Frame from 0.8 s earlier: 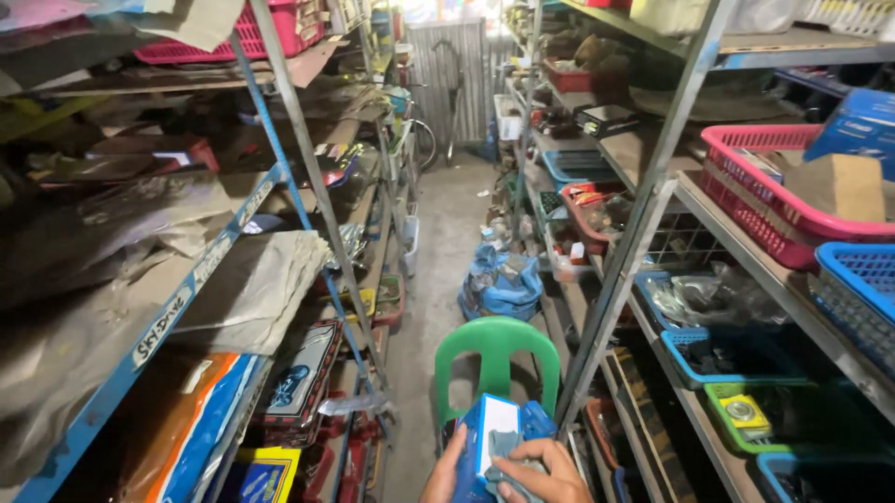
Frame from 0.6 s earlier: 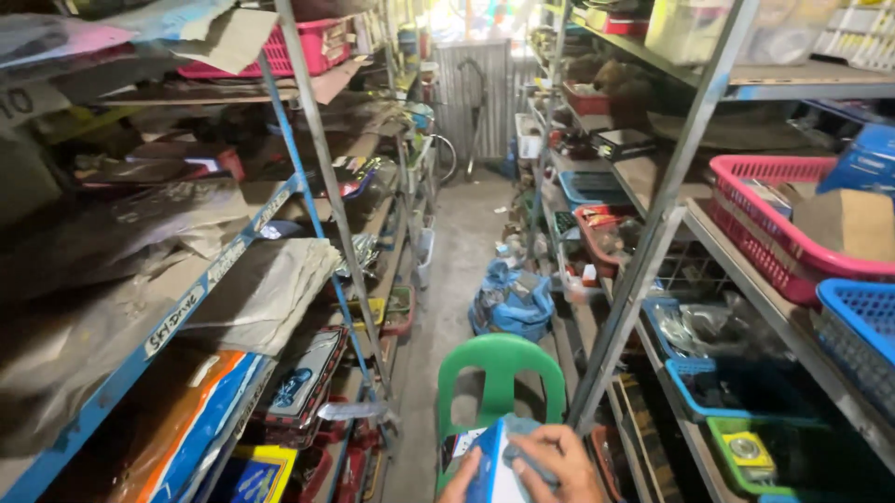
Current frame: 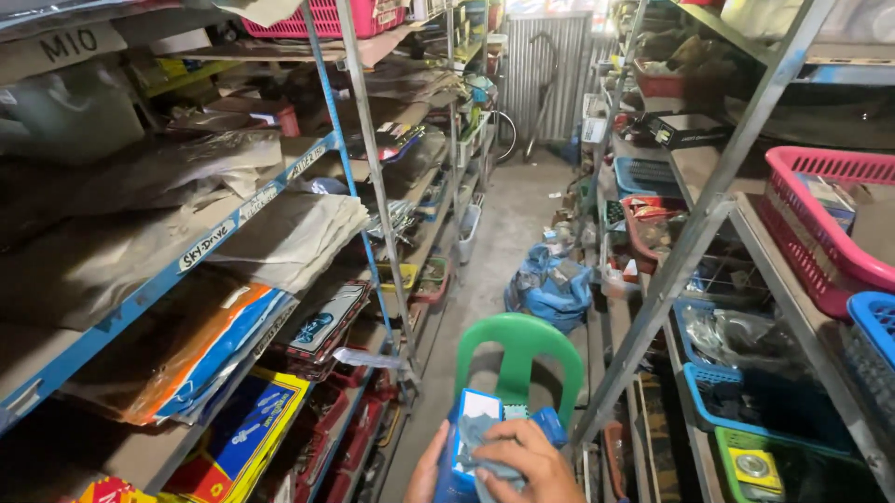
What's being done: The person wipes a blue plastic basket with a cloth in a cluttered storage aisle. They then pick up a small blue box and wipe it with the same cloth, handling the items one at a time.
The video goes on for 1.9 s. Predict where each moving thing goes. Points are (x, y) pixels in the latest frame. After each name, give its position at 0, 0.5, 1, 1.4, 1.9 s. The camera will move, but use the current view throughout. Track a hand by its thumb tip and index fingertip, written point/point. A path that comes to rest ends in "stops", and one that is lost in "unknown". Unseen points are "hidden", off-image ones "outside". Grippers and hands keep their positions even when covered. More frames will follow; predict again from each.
small blue and white box: (471, 444) (471, 438) (462, 451) (459, 462) (474, 396)
grey-blue cloth: (488, 450) (482, 428) (454, 376) (436, 388) (440, 410)
left hand: (444, 432)/(467, 427) (446, 427)/(471, 424) (443, 424)/(462, 420) (445, 433)/(462, 420) (444, 399)/(465, 410)
right hand: (484, 475)/(479, 454) (476, 457)/(472, 437) (455, 411)/(445, 384) (438, 422)/(427, 391) (446, 448)/(435, 428)

